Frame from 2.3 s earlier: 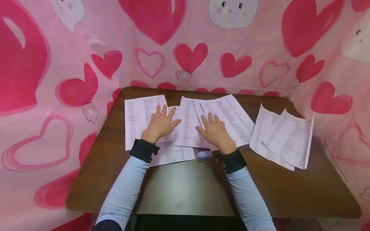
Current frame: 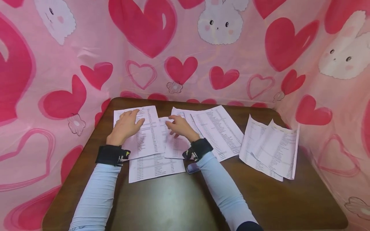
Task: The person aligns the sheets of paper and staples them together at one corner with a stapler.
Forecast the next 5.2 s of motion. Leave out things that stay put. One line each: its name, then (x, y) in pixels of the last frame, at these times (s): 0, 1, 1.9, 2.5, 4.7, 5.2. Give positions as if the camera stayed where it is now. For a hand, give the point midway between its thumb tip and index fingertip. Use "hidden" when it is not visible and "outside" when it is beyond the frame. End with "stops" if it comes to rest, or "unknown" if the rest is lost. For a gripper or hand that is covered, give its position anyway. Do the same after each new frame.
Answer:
printed paper sheet: (139, 133) (139, 134) (138, 135) (132, 136) (110, 167) (110, 169)
left hand: (137, 116) (114, 124) (110, 132) (104, 131) (79, 163) (77, 161)
right hand: (164, 121) (158, 132) (155, 136) (152, 139) (134, 173) (134, 170)

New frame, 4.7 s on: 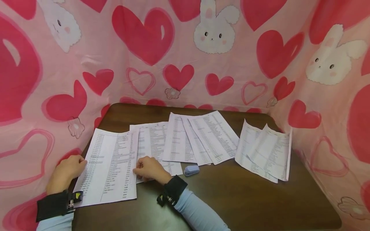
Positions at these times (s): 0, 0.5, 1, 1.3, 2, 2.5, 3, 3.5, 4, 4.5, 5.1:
printed paper sheet: (155, 149) (155, 149) (155, 149) (155, 149) (155, 149) (155, 149) (155, 149) (152, 152) (155, 151) (155, 146) (158, 130)
left hand: (79, 164) (77, 163) (89, 148) (103, 135) (121, 122) (129, 124) (131, 125) (129, 125) (128, 124) (131, 121) (131, 94)
right hand: (133, 174) (133, 171) (144, 162) (155, 160) (164, 149) (162, 130) (155, 130) (164, 127) (167, 125) (169, 117) (174, 97)

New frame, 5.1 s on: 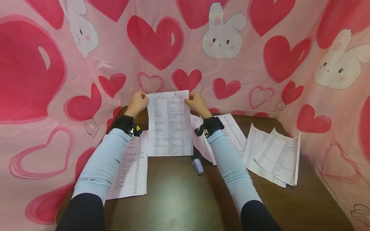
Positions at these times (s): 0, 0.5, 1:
printed paper sheet: (169, 124) (168, 110) (163, 105)
left hand: (142, 97) (137, 81) (133, 73)
right hand: (182, 100) (186, 87) (186, 84)

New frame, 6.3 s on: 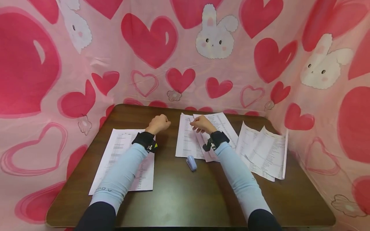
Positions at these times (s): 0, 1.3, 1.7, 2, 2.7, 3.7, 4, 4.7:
printed paper sheet: (221, 130) (221, 130) (215, 134) (214, 134) (213, 135) (203, 118) (193, 119) (174, 126)
left hand: (165, 125) (196, 131) (196, 130) (196, 131) (192, 132) (181, 113) (170, 112) (149, 118)
right hand: (189, 125) (225, 125) (227, 125) (226, 126) (225, 125) (218, 113) (209, 114) (191, 122)

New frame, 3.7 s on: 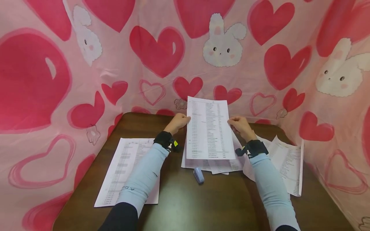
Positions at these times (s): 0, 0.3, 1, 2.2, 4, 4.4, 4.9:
printed paper sheet: (209, 128) (199, 129) (179, 137) (153, 150) (136, 167) stops
left hand: (187, 122) (177, 121) (156, 127) (136, 127) (113, 139) (130, 130) (154, 127)
right hand: (226, 121) (217, 122) (198, 130) (175, 141) (170, 148) (190, 135) (210, 133)

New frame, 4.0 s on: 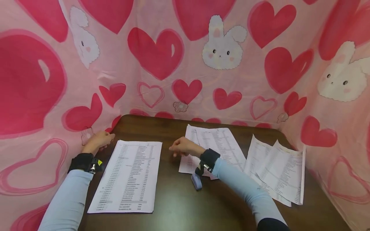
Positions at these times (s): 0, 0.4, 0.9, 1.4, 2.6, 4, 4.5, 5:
printed paper sheet: (223, 149) (223, 149) (223, 149) (223, 149) (223, 149) (216, 154) (208, 142) (188, 138)
left hand: (110, 142) (127, 133) (151, 131) (178, 135) (195, 148) (197, 145) (187, 132) (168, 126)
right hand: (167, 152) (189, 139) (209, 136) (220, 136) (231, 140) (228, 143) (223, 131) (208, 127)

